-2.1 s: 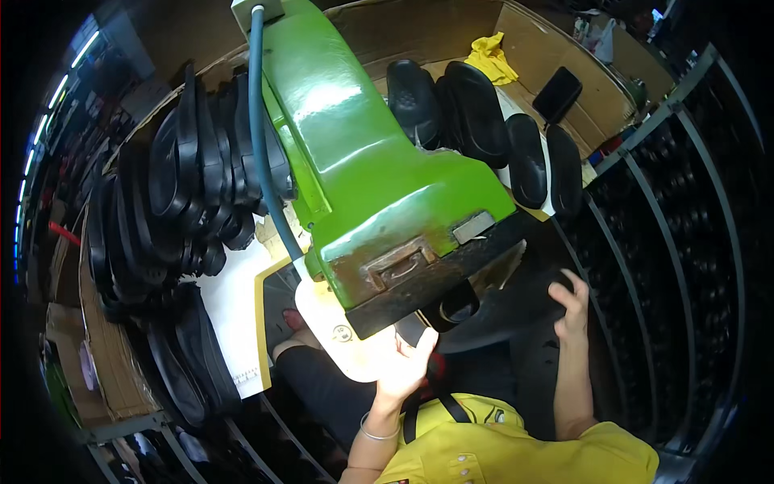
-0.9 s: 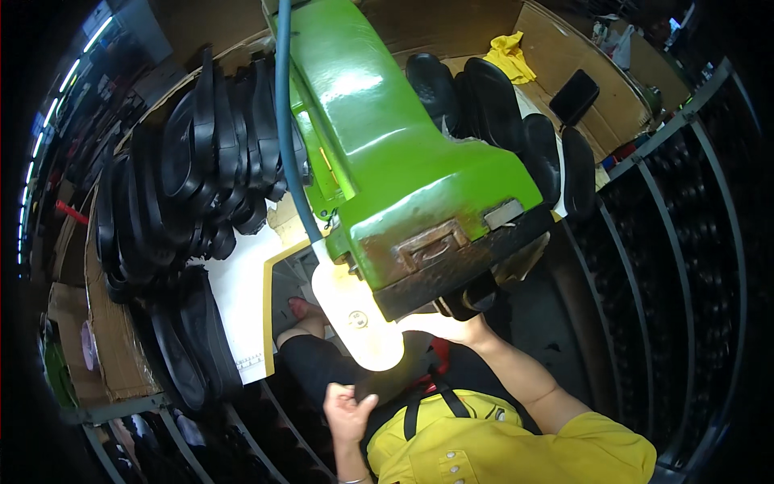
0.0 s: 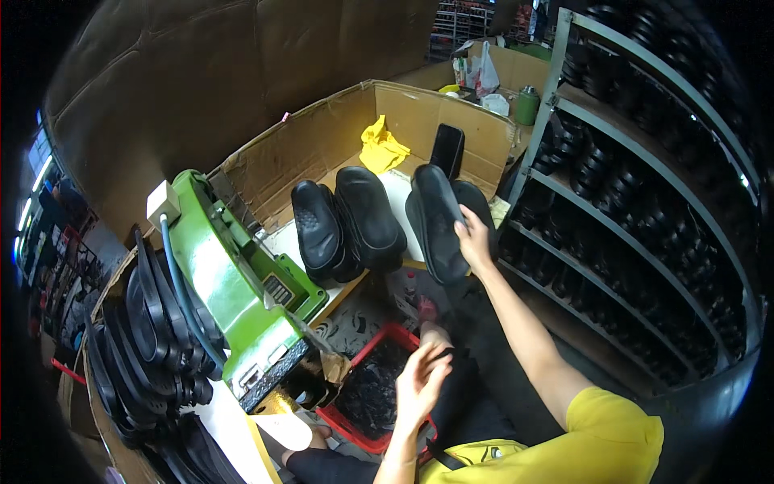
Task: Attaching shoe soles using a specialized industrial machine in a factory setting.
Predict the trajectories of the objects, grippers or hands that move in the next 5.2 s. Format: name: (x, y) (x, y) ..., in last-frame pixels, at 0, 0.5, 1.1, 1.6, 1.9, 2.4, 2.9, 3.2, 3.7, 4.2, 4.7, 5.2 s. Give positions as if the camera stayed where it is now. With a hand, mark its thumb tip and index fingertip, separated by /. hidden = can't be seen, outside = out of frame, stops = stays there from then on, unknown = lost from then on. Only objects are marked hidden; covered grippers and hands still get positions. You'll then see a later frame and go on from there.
black rubber shoe sole: (440, 224) (429, 207) (419, 219) (406, 232) stops
black rubber shoe sole: (208, 450) (208, 450) outside (375, 442) (404, 416) (424, 416) (403, 387) (367, 419) (358, 452) (402, 414) (403, 396) (344, 455)
left hand: (443, 366)/(433, 343) outside outside (366, 443)/(340, 428) (375, 394)/(365, 390) (357, 406)/(336, 398) (370, 416)/(332, 404) (324, 450)/(308, 441) outside/(353, 476) (368, 398)/(365, 399) (336, 423)/(324, 417) (311, 480)/(295, 470)
right hand: (454, 225)/(458, 208) (450, 217)/(454, 205) (357, 437)/(342, 419) (407, 448)/(388, 413) (443, 446)/(429, 432) (489, 411)/(485, 399) (435, 309)/(435, 287) (396, 346)/(392, 323) (350, 410)/(347, 386) (443, 451)/(429, 436) (448, 344)/(443, 329) (377, 392)/(373, 358)

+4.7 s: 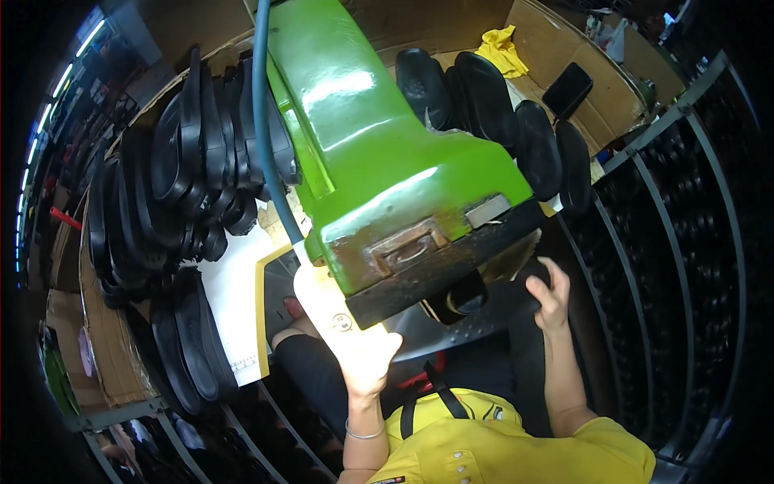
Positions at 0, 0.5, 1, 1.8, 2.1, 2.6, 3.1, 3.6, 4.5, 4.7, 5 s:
black rubber shoe sole: (466, 317) (372, 363) (415, 345) (458, 334) (472, 321) (489, 311) (392, 339) (440, 315) (383, 348) (359, 364) (365, 366)
left hand: (382, 323)/(369, 310) (317, 380)/(301, 362) (417, 355)/(398, 318) (403, 335)/(378, 313) (408, 321)/(394, 306) (410, 315)/(402, 308) (324, 371)/(292, 339) (386, 372)/(362, 351) (308, 372)/(291, 347) (288, 389)/(272, 368) (298, 407)/(278, 390)
right hand: (529, 281)/(526, 262) (442, 301)/(452, 261) (413, 315)/(440, 281) (505, 335)/(517, 316) (529, 304)/(537, 291) (555, 296)/(562, 281) (448, 273)/(463, 251) (466, 281)/(495, 250) (458, 284)/(464, 275) (430, 304)/(435, 292) (419, 318)/(425, 302)

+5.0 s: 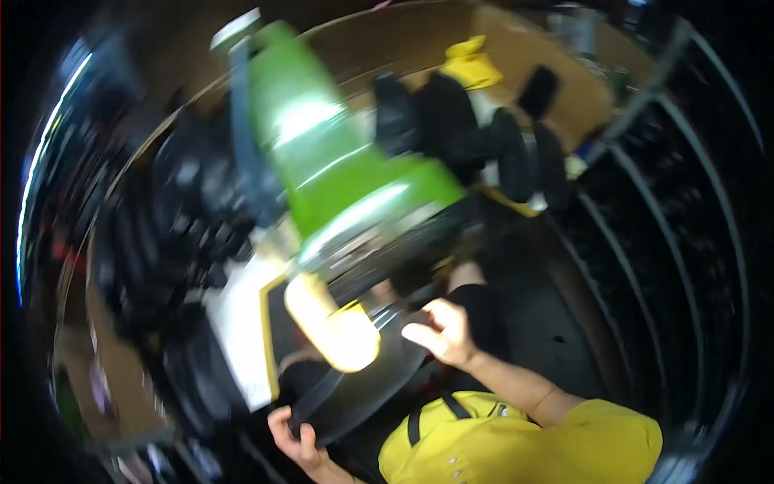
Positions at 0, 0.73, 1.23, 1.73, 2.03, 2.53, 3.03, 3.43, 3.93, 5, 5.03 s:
black rubber shoe sole: (360, 381) (551, 227) (537, 158) stops
black rubber shoe sole: (212, 369) hidden hidden hidden hidden (409, 380) (452, 342) (469, 319) (407, 343) (402, 348) (400, 351)
left hand: (307, 428)/(287, 414) (487, 281)/(481, 250) unknown
right hand: (405, 331)/(410, 315) (601, 226)/(597, 219) (553, 186)/(560, 181) (507, 237)/(521, 225) (377, 344)/(369, 342) (459, 363)/(450, 339) (471, 378)/(464, 354) (523, 312)/(528, 289) (475, 276)/(473, 251) (474, 279)/(475, 257) (468, 283)/(469, 261)

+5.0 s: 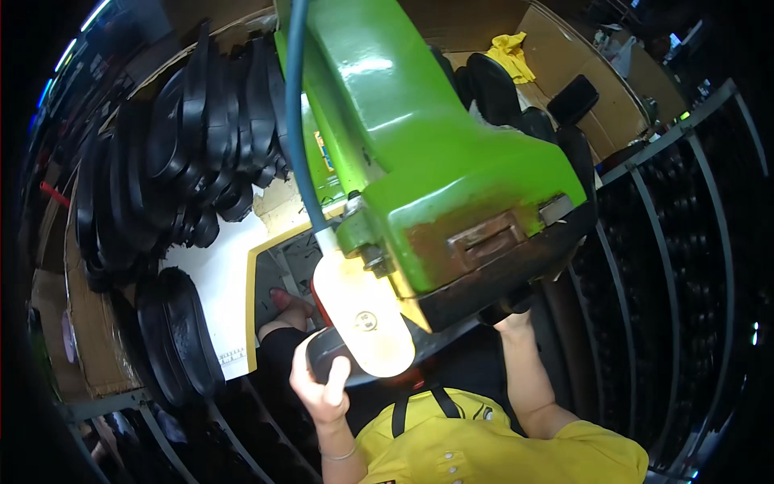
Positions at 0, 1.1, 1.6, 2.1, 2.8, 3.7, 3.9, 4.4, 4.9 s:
black rubber shoe sole: (417, 341) (453, 352) (498, 306) (420, 334) (394, 350) (466, 334) (448, 332) (451, 346) (483, 303)
left hand: (344, 359)/(326, 336) (413, 324)/(397, 297) (426, 317)/(407, 299) (342, 349)/(323, 322) (351, 392)/(336, 382) (404, 314)/(402, 305) (406, 313)/(401, 302) (406, 320)/(400, 307) (405, 322)/(396, 303)
right hand: (490, 280)/(494, 257) (484, 372)/(483, 353) (559, 249)/(554, 235) (484, 263)/(480, 240) (419, 317)/(437, 259) (515, 359)/(519, 347) (481, 367)/(481, 348) (488, 391)/(485, 370) (554, 264)/(553, 250)

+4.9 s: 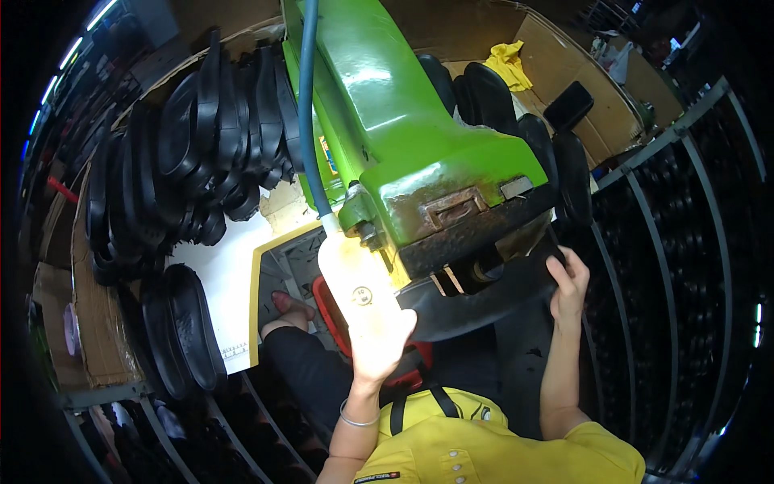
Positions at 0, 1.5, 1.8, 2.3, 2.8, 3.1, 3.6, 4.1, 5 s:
black rubber shoe sole: (478, 300) (505, 308) (598, 257) (403, 338) (567, 300) (663, 210) (548, 158) (546, 154) (536, 143)
black rubber shoe sole: (195, 328) (195, 328) (195, 328) (195, 328) (195, 328) (195, 328) (195, 328) (193, 343) (444, 329)
left hand: (403, 318)/(394, 300) (397, 315)/(387, 303) (377, 332)/(357, 300) (319, 392)/(294, 370) (401, 362)/(389, 341) (503, 290)/(495, 267) (266, 346)/(235, 342) (239, 379)/(220, 383) (443, 297)/(433, 293)
right hand: (547, 263)/(546, 251) (498, 341)/(501, 327) (520, 269)/(531, 256) (403, 299)/(430, 272) (479, 281)/(509, 262) (527, 258)/(559, 238) (550, 184)/(555, 176) (478, 245)/(483, 234) (448, 378)/(444, 360)

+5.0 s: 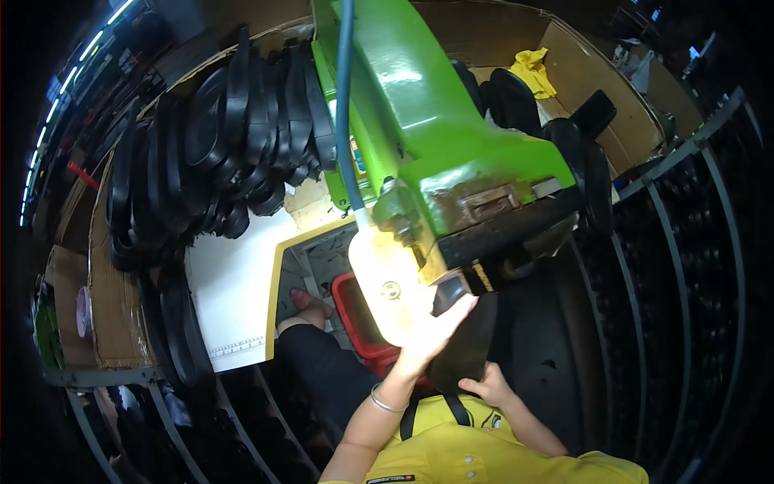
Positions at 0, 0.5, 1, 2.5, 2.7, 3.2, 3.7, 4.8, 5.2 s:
black rubber shoe sole: (462, 333) (475, 351) (506, 300) (452, 341) (465, 343) (492, 313) (427, 330) (482, 330) (616, 214)
left hand: (463, 301)/(453, 296) (426, 315)/(418, 302) (438, 314)/(426, 294) (429, 291)/(413, 273) (427, 312)/(416, 295) (427, 330)/(397, 296) (371, 357)/(352, 327) (422, 315)/(421, 302) (265, 318)/(234, 304)
right hand: (461, 383)/(459, 365) (505, 387)/(506, 365) (571, 274)/(582, 252) (448, 359)/(453, 316) (474, 386)/(473, 365) (556, 290)/(558, 271) (499, 270)/(497, 252) (441, 308)/(459, 271) (663, 238)/(678, 231)

